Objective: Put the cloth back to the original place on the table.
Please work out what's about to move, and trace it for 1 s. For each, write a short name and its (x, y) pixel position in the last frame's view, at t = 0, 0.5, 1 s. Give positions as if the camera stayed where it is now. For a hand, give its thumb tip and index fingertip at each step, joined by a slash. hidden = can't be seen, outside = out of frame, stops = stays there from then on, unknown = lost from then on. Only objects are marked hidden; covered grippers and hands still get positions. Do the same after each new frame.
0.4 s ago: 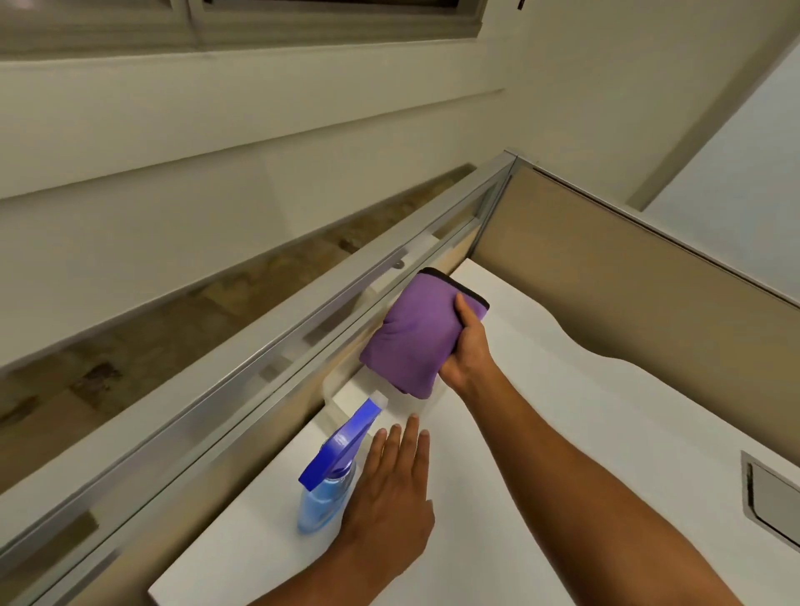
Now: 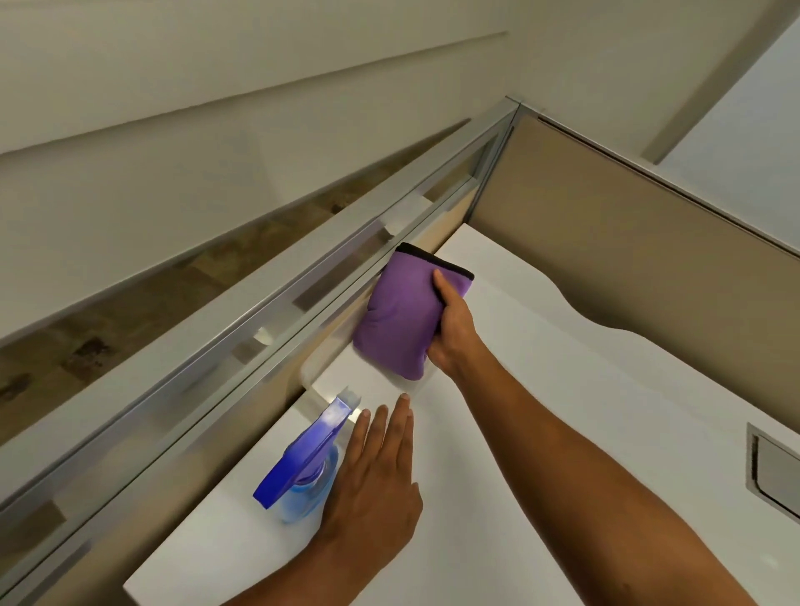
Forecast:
left hand: (421, 454)/(391, 392) (422, 472)/(405, 405) (426, 481)/(409, 405)
right hand: (425, 276)/(418, 280) (435, 278)/(440, 276) (489, 272)/(492, 269)

